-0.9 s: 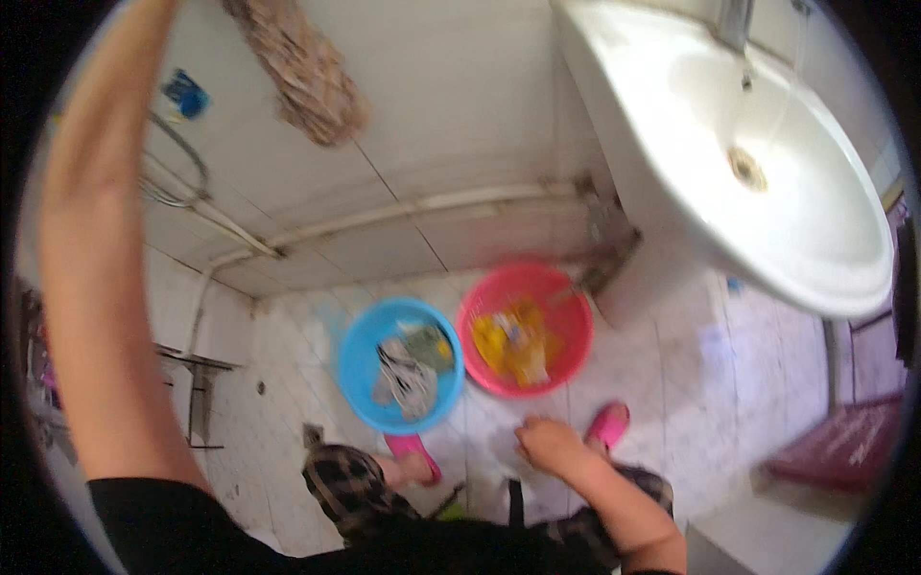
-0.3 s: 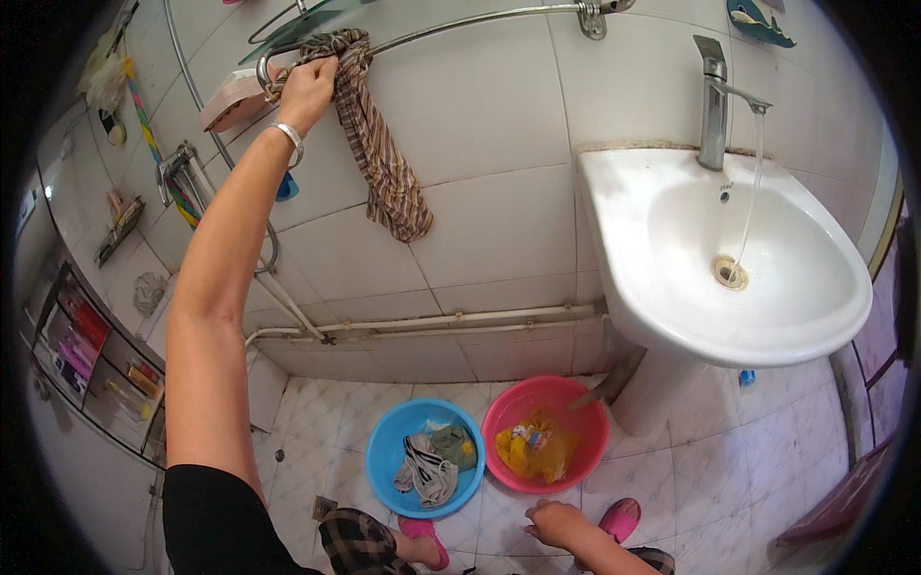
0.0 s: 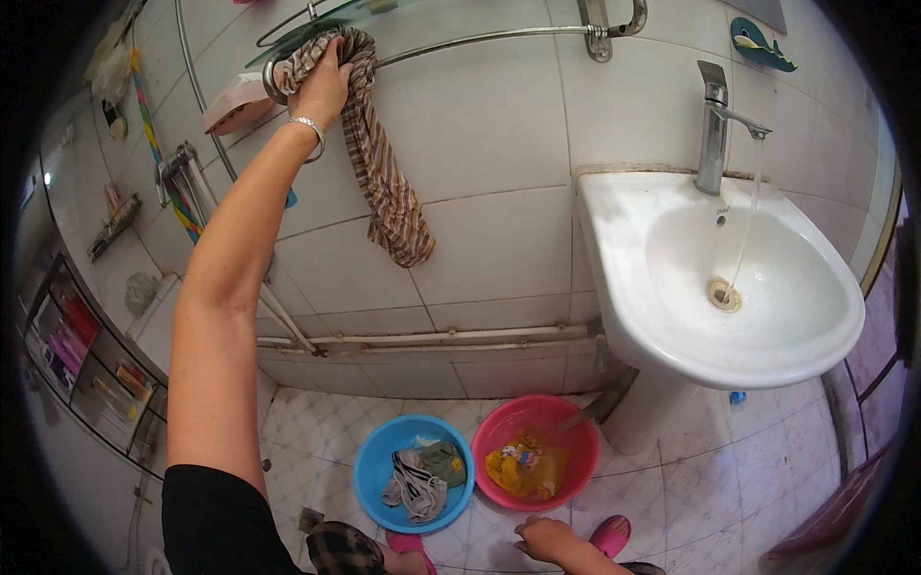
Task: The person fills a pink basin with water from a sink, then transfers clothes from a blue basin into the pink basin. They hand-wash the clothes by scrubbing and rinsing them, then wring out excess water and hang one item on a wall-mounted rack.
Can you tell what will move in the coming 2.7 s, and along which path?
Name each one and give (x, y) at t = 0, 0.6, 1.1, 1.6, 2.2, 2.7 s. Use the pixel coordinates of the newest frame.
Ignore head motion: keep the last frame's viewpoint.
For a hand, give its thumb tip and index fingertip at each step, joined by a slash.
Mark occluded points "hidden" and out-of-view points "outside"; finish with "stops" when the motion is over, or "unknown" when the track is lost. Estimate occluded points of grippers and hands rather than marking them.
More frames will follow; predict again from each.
brown striped garment: (371, 158) (379, 170) (373, 164) (369, 182) hidden hidden
left hand: (348, 65)/(339, 40) (348, 64)/(325, 77) (352, 50)/(345, 49) (368, 57)/(350, 51) (445, 451)/(452, 451) (452, 459)/(463, 469)
right hand: (521, 541)/(522, 537) (520, 544)/(524, 540) (522, 545)/(526, 540) (518, 548)/(522, 538) (542, 508)/(537, 484) (529, 484)/(533, 471)

